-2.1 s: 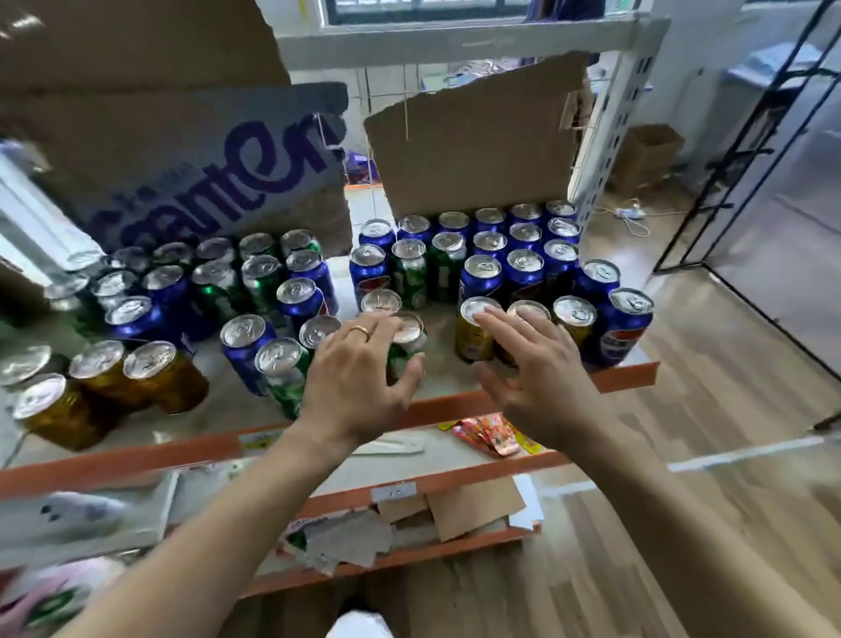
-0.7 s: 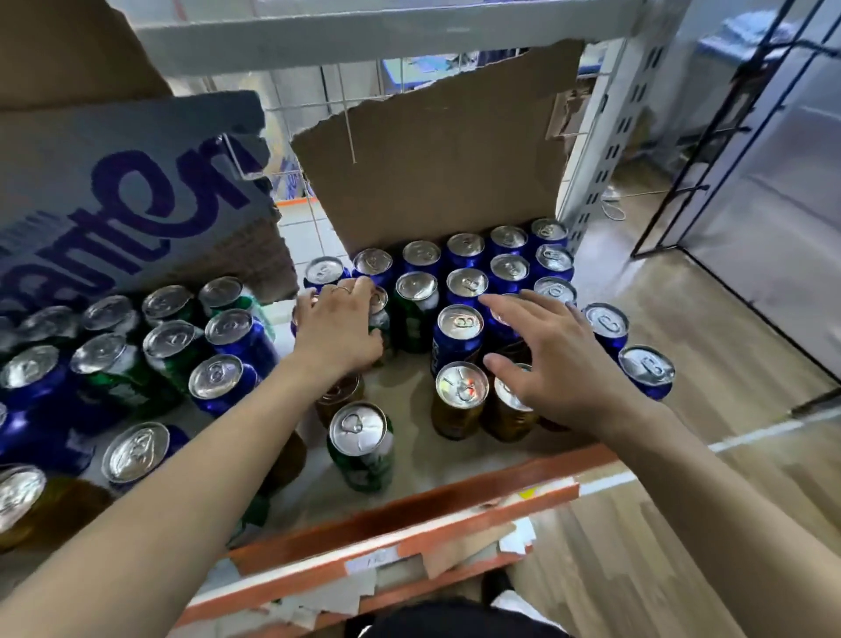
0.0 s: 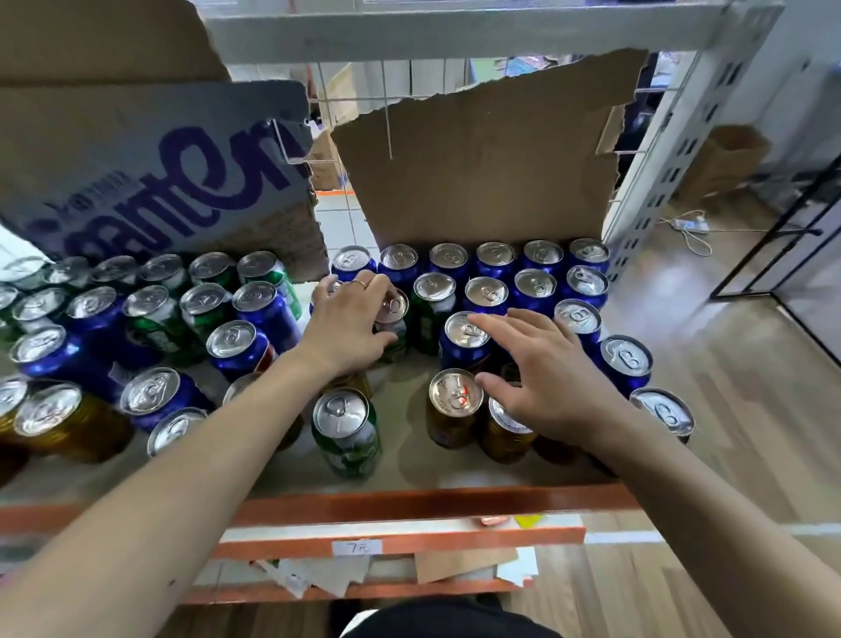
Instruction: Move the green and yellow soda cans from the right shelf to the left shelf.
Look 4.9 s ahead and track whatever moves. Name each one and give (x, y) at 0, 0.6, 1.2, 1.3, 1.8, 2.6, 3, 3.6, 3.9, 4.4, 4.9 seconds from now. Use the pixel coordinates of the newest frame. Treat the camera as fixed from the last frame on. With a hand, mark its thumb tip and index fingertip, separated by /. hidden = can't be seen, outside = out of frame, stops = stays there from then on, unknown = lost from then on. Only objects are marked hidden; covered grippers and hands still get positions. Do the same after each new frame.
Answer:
green soda can: (392, 324) (393, 330) (380, 312) (368, 310) (236, 348) outside outside (56, 333) (93, 350) (108, 360) (108, 360)
yellow Red Bull can: (455, 408) (455, 408) (445, 400) (445, 386) (375, 318) outside outside (53, 296) (93, 286) outside outside
left hand: (397, 332)/(388, 296) (401, 337)/(392, 297) (387, 303)/(351, 240) (376, 297)/(335, 242) (223, 328)/(188, 283) outside outside (54, 322)/(30, 287) (97, 344)/(81, 324) (88, 352)/(76, 314) outside
right hand: (475, 373)/(470, 303) (455, 385)/(463, 334) (432, 437)/(448, 370) (428, 421)/(450, 339) (368, 316)/(358, 262) outside outside (29, 281)/(53, 236) (81, 243)/(80, 219) outside/(22, 255) outside

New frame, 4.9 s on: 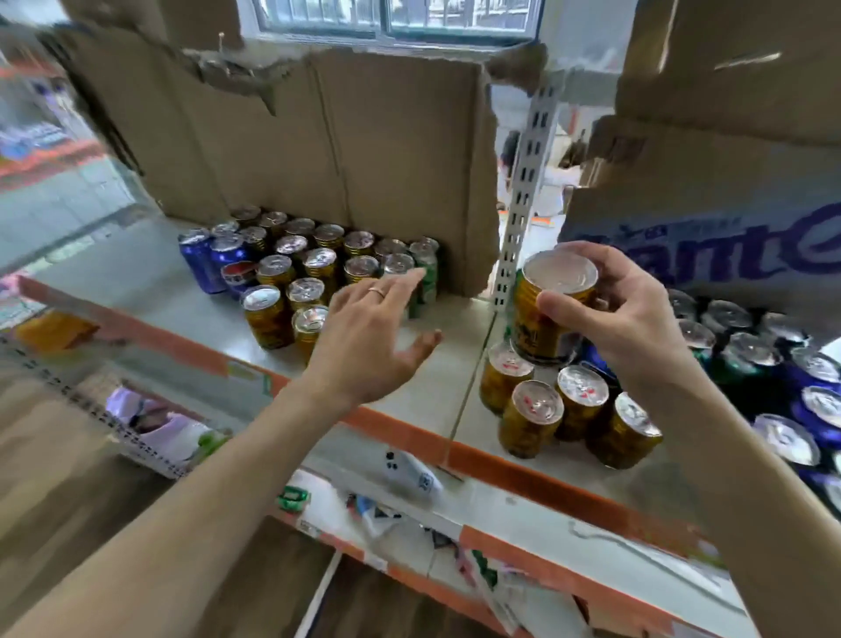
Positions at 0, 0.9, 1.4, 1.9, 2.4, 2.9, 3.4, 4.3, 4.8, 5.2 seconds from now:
yellow Red Bull can: (552, 306) (365, 326) (375, 308) (361, 310) (351, 303) stops
left hand: (439, 329)/(418, 263) (214, 341)/(204, 293) (261, 325)/(270, 279) (257, 328)/(274, 286) (258, 298)/(276, 262) (264, 292)/(301, 262) (337, 395)/(398, 332) outside outside outside
right hand: (540, 299)/(556, 250) (312, 322)/(352, 278) (337, 300)/(365, 262) (330, 302)/(341, 286) (305, 272)/(316, 271) (273, 315)/(323, 291) (372, 501)/(458, 454) unknown

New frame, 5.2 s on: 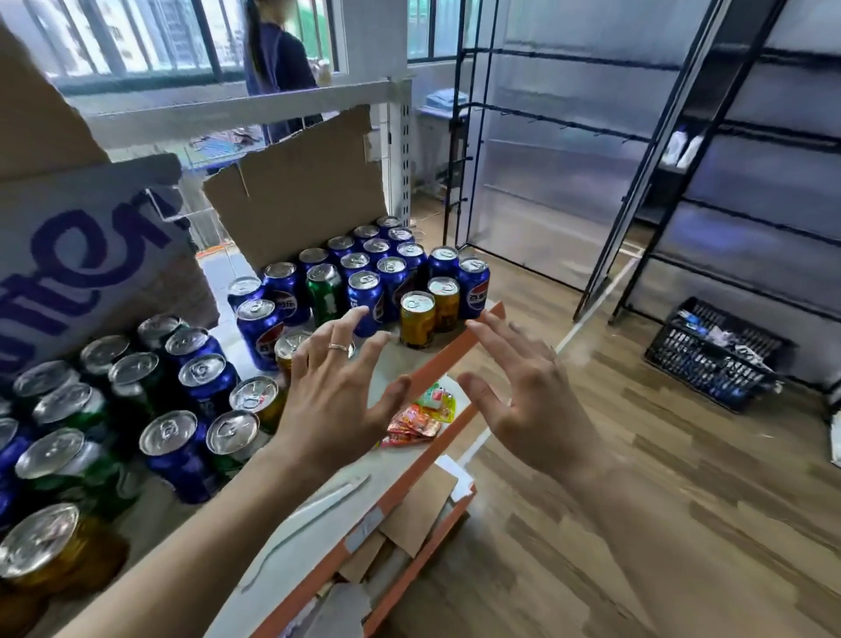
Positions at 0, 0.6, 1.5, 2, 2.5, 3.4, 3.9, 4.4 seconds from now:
green soda can: (326, 292) (326, 292) (326, 292) (326, 292) (326, 286) (367, 424) outside outside
yellow Red Bull can: (417, 320) (417, 320) (417, 320) (417, 320) (413, 294) (407, 344) (316, 451) outside
left hand: (407, 377)/(387, 332) (459, 332)/(414, 313) (348, 306)/(319, 282) (333, 294)/(317, 266) (336, 276)/(308, 253) (337, 384)/(290, 387) (185, 608)/(95, 608) outside
right hand: (461, 375)/(469, 315) (495, 323)/(472, 281) (411, 313)/(398, 265) (430, 316)/(409, 280) (408, 303)/(413, 267) (412, 322)/(368, 308) (312, 436)/(253, 413) outside

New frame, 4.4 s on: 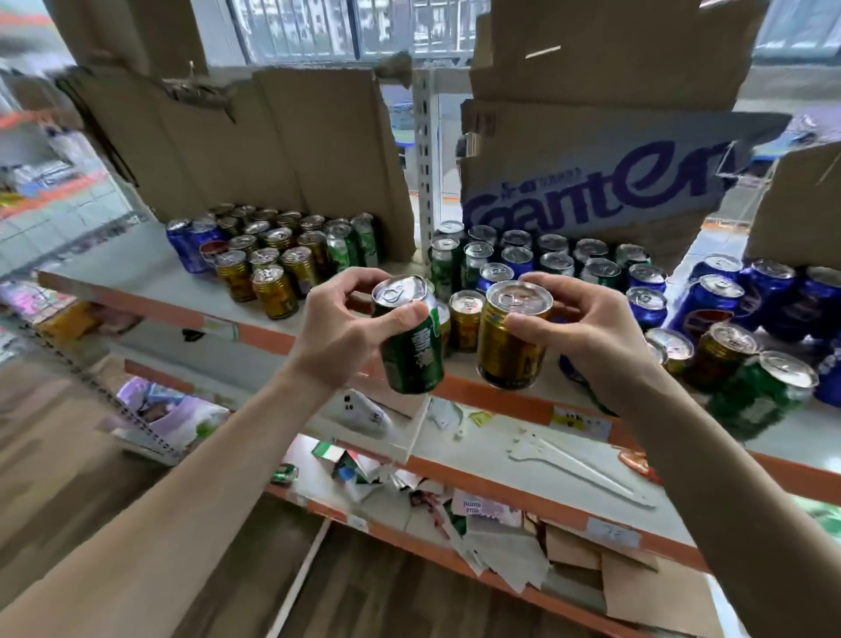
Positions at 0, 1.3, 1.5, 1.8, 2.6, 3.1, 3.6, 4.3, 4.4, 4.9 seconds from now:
green soda can: (409, 335) (451, 261) (449, 274) stops
yellow Red Bull can: (513, 334) (503, 233) (498, 242) (484, 244) (262, 262) (195, 249) (183, 242) (182, 267) (184, 268) (207, 273)
left hand: (422, 310)/(400, 286) (469, 251)/(450, 235) (462, 274)/(450, 252) (452, 270)/(440, 247) (186, 275)/(192, 252) (141, 267)/(140, 250) (142, 252)/(139, 235) (156, 269)/(166, 243) (158, 274)/(169, 246) (187, 279)/(200, 253)
right hand: (513, 325)/(518, 277) (497, 219)/(513, 196) (490, 227)/(507, 204) (469, 231)/(492, 208) (229, 244)/(276, 214) (164, 230)/(200, 209) (152, 235)/(179, 212) (154, 259)/(183, 243) (161, 260)/(186, 236) (246, 293)/(282, 266)

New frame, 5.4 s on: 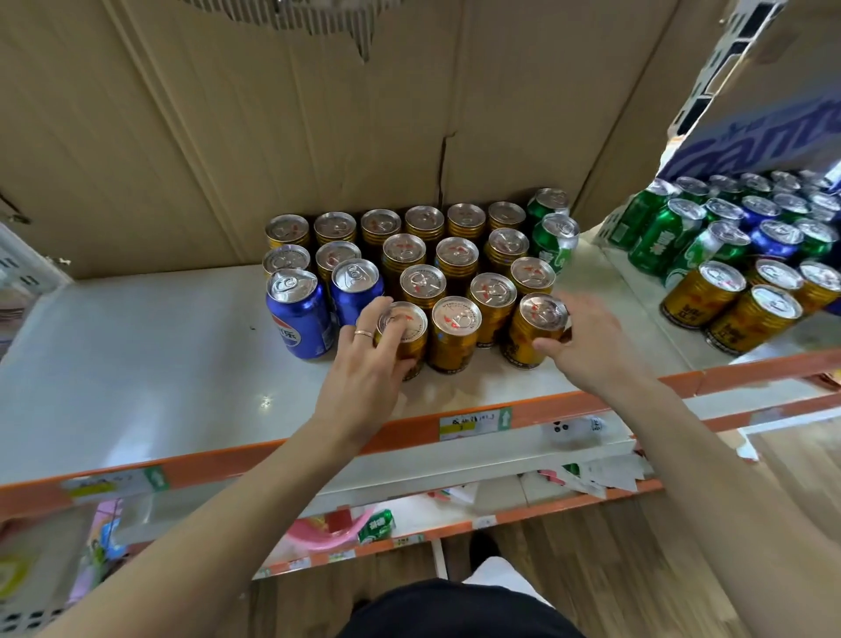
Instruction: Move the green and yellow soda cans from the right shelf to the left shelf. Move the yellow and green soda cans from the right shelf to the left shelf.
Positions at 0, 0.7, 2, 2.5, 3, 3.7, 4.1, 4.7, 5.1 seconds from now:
left hand: (405, 367)/(401, 324) (523, 308)/(507, 262) outside outside outside outside outside outside outside
right hand: (533, 341)/(547, 296) (635, 288)/(654, 240) outside outside outside outside outside outside outside

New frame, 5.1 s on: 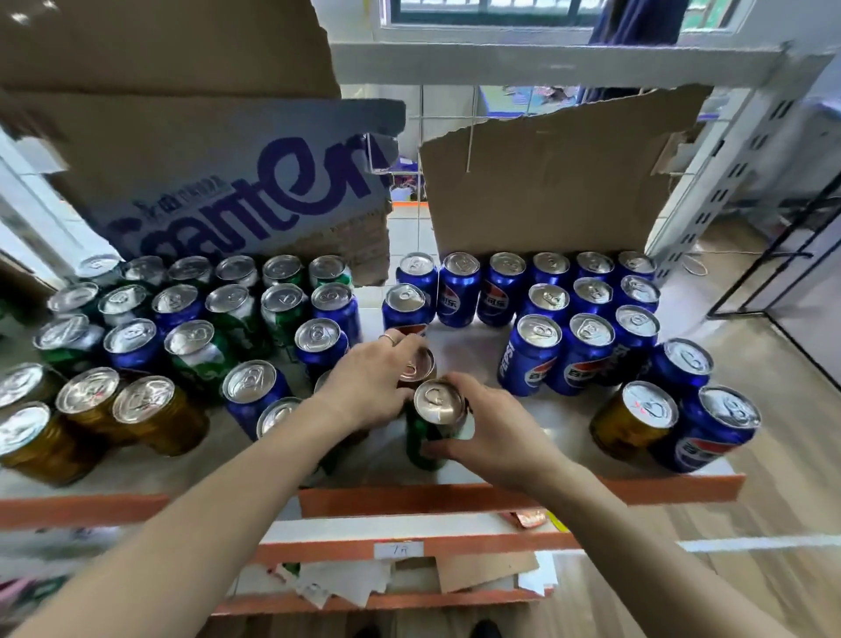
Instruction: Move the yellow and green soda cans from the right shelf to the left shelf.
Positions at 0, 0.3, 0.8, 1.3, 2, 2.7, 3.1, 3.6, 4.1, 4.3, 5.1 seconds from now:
green soda can: (435, 424) (466, 382) (409, 336) (192, 406) (90, 417) (205, 295) (236, 321) (243, 353) hidden hidden hidden
yellow Red Bull can: (417, 371) (405, 348) (251, 381) outside outside outside outside outside outside outside outside
left hand: (417, 388)/(425, 339) (419, 361)/(389, 286) (258, 373)/(214, 325) outside outside outside outside outside outside outside outside
right hand: (426, 448)/(434, 380) (463, 403)/(460, 338) (408, 346)/(395, 282) (124, 442)/(178, 316) outside/(90, 337) (142, 299)/(205, 235) (195, 335)/(229, 295) (211, 367)/(250, 338) (1, 363)/(11, 305) outside outside

